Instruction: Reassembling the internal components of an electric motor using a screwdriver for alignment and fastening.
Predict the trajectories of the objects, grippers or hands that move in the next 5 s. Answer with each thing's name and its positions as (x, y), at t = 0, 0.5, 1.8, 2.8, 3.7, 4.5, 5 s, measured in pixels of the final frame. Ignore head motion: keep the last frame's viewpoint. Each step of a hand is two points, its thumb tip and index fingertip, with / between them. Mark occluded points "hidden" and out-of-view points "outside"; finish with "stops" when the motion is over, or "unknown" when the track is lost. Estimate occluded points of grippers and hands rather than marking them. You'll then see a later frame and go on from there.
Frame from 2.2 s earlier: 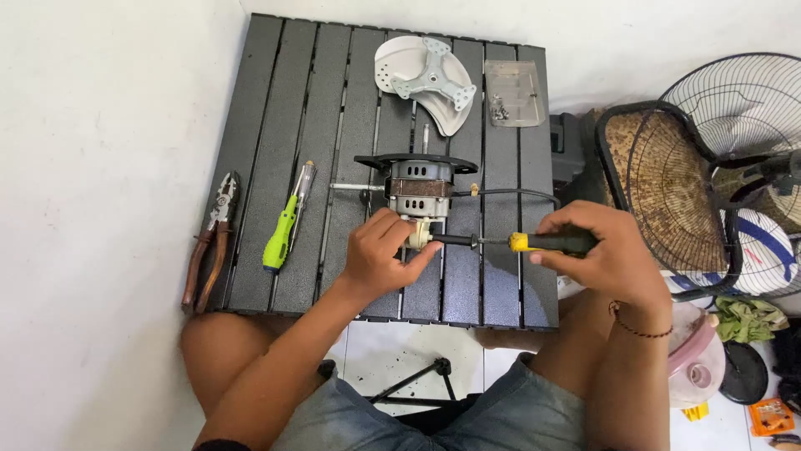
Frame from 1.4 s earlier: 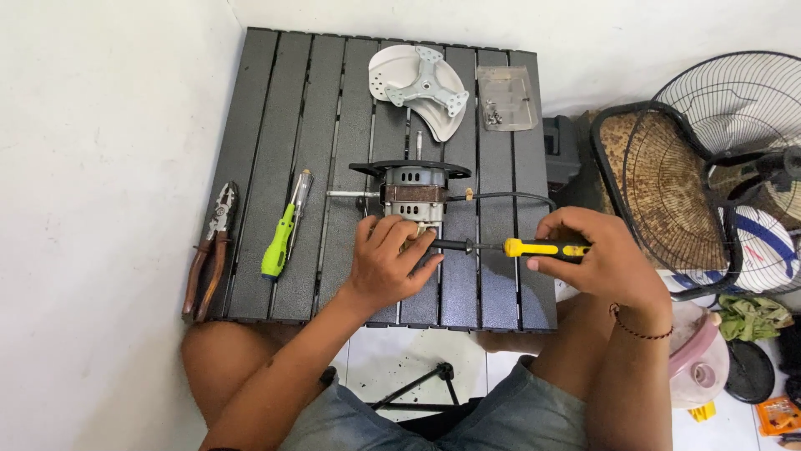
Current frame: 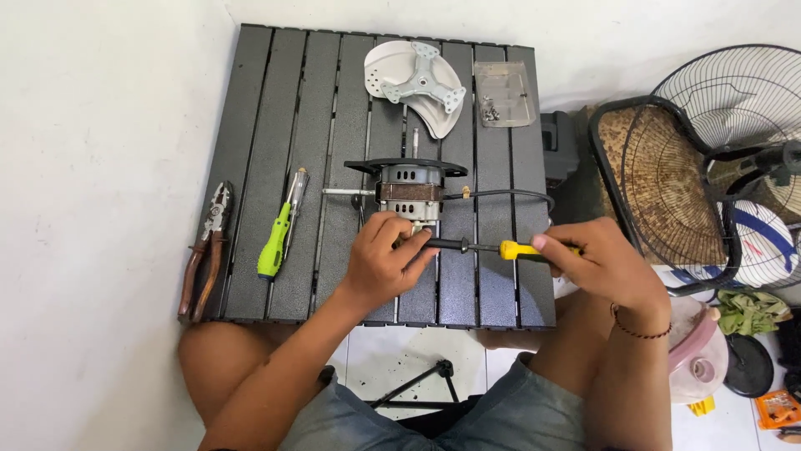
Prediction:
yellow and black screwdriver: (524, 251) (523, 239) (520, 245) (531, 258) (527, 261) (558, 259) (484, 251)
left hand: (436, 242)/(424, 236) (426, 243)/(420, 237) (424, 245)/(420, 239) (439, 254)/(424, 252) (432, 250)/(431, 248) stops
right hand: (533, 239)/(570, 269) (524, 246)/(526, 228) (524, 249)/(524, 243) (532, 278)/(542, 252) (518, 283)/(534, 257) (563, 276)/(569, 257) (467, 261)/(482, 270)

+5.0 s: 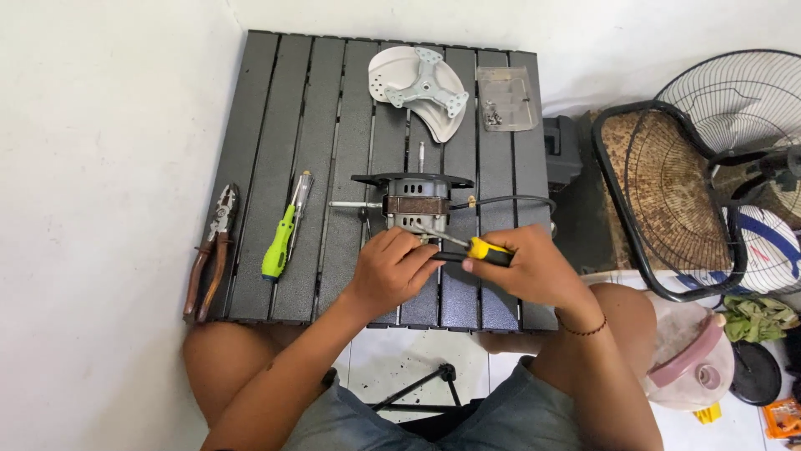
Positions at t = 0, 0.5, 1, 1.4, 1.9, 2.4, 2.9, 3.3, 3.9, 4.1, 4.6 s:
yellow and black screwdriver: (484, 252) (507, 243) (480, 249) (510, 204) (516, 170) (502, 171) (512, 164) (497, 183) stops
black plastic oscillation knob: (452, 257) (479, 257) (455, 264) (346, 195) (304, 109) (312, 70) stops
metal linkage arm with black end: (365, 222) (365, 222) (365, 222) (365, 222) (365, 222) (365, 222) (365, 222) (375, 232) (385, 243) stops
left hand: (441, 256)/(434, 252) (452, 267)/(445, 253) (450, 266)/(450, 257) (359, 201)/(355, 203) (311, 121)/(303, 120) (312, 80)/(308, 92) (338, 93)/(319, 91) (396, 192)/(381, 174) (388, 201)/(382, 191) stops
right hand: (468, 263)/(482, 271) (502, 267)/(503, 267) (462, 267)/(476, 274) (490, 210)/(496, 227) (495, 172)/(500, 187) (482, 176)/(485, 189) (490, 168)/(492, 180) (469, 189)/(471, 178) (472, 193)/(474, 170) stops

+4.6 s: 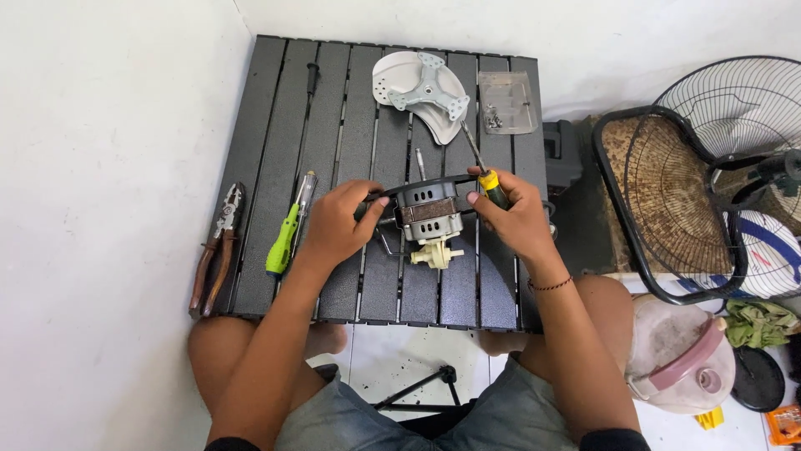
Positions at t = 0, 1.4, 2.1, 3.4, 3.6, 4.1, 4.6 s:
yellow and black screwdriver: (492, 187) (532, 237) (524, 238) (497, 281) (515, 268) (542, 241) (566, 223)
electric fan motor with black plate: (429, 212) (426, 190) (425, 189) (433, 191) (436, 189) (453, 216) (454, 218)
metal linkage arm with black end: (384, 242) (382, 222) (388, 225) (398, 229) (401, 224) (429, 260) (447, 264)
left hand: (384, 199)/(382, 188) (410, 216)/(383, 213) (402, 231)/(393, 203) (408, 245)/(390, 207) (413, 243)/(391, 200) (398, 249)/(419, 240) (428, 254)/(436, 247)
right hand: (470, 199)/(472, 173) (520, 244)/(522, 225) (517, 249)/(510, 234) (494, 285)/(479, 288) (513, 272)/(491, 262) (555, 236)/(544, 222) (552, 228)/(545, 207)

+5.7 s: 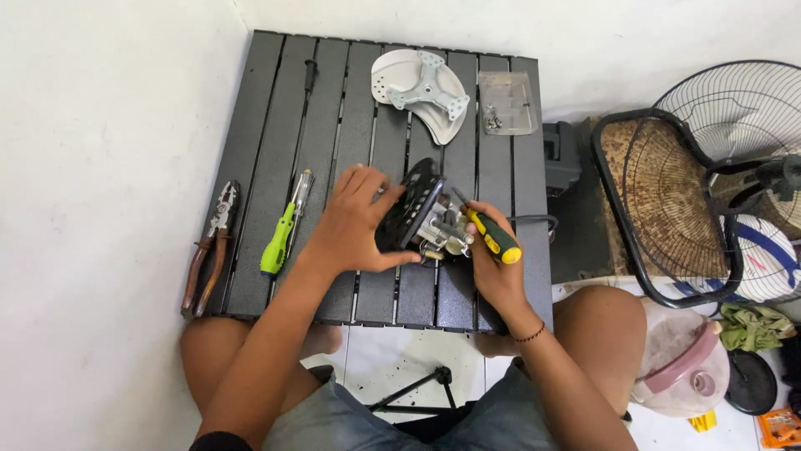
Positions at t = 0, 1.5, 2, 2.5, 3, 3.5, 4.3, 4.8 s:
yellow and black screwdriver: (484, 227) (533, 222) (534, 218) (530, 210) stops
electric fan motor with black plate: (432, 219) (418, 223) (416, 221) (416, 220) (416, 220) (425, 220) stops
metal linkage arm with black end: (448, 248) (445, 238) (444, 237) (446, 234) (447, 234) (451, 233) stops
left hand: (423, 258)/(403, 193) (406, 257)/(376, 209) (403, 257)/(375, 215) (402, 255)/(374, 214) (402, 258)/(374, 214) (441, 231)/(451, 198) (434, 211)/(440, 205) (450, 224)/(443, 210)
right hand: (470, 224)/(471, 204) (508, 217)/(592, 194) (589, 222)/(550, 195) (597, 205)/(573, 172) (607, 200)/(573, 172) (608, 208)/(573, 180) (615, 204)/(575, 177) (612, 201)/(573, 178)

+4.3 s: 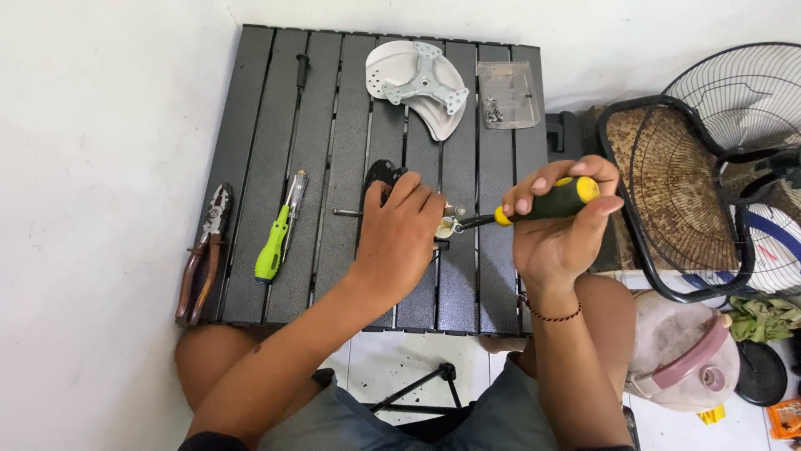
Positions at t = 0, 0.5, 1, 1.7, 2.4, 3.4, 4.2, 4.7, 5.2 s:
yellow and black screwdriver: (528, 208) (530, 208) (532, 203) (536, 204) (539, 205) (499, 225) (474, 231) (546, 211) (581, 239)
metal linkage arm with black end: (451, 229) (453, 230) (453, 229) (453, 229) (453, 229) (455, 231) (455, 227) (484, 183) (499, 209)
left hand: (432, 212)/(438, 205) (449, 224)/(441, 210) (449, 223)/(441, 207) (449, 223)/(441, 206) (447, 225)/(439, 206) (447, 224)/(440, 208) (453, 222)/(445, 198) (463, 238)/(447, 207) (509, 298)/(510, 263)
right hand: (624, 205)/(581, 175) (621, 201)/(578, 176) (627, 202)/(588, 163) (629, 197)/(579, 171) (631, 196)/(573, 174) (483, 231)/(473, 212) (465, 239)/(468, 234) (514, 222)/(517, 214) (531, 245)/(535, 242)

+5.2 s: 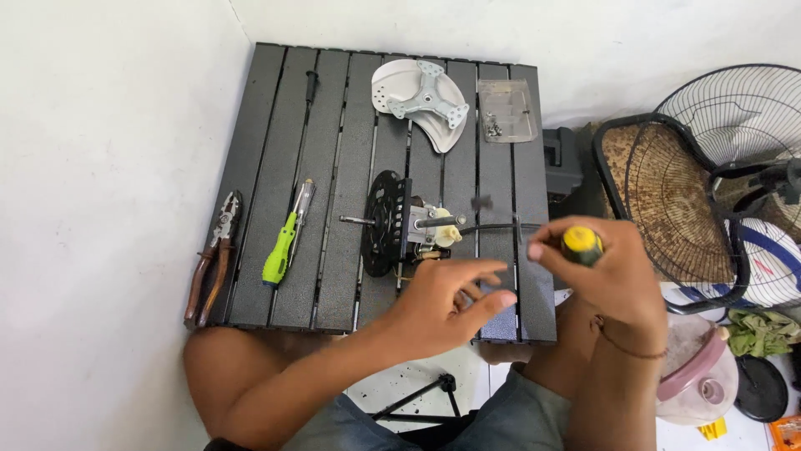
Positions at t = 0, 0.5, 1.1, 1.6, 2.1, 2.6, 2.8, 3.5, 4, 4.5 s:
yellow and black screwdriver: (577, 246) (564, 299) (545, 302) (561, 294) (561, 282) (557, 214) (557, 210) (572, 205) (578, 202) (520, 211)
metal linkage arm with black end: (499, 217) (481, 283) (480, 276) (481, 306) (487, 305) (299, 149) (285, 118) (295, 81) stops
left hand: (509, 301)/(510, 269) (496, 280)/(507, 288) (492, 272)/(500, 277) (513, 333)/(505, 291) (478, 318)/(469, 308) (300, 159)/(292, 150) (287, 122)/(281, 117) (293, 92)/(286, 92) (292, 86)/(273, 62) (404, 247)/(380, 172)
right hand: (529, 251)/(533, 248) (514, 307)/(515, 291) (511, 299)/(500, 272) (513, 291)/(510, 277) (508, 305)/(502, 260) (525, 215)/(524, 191) (525, 213)/(524, 191) (542, 207)/(536, 186) (567, 186)/(553, 167) (513, 183)/(506, 169)

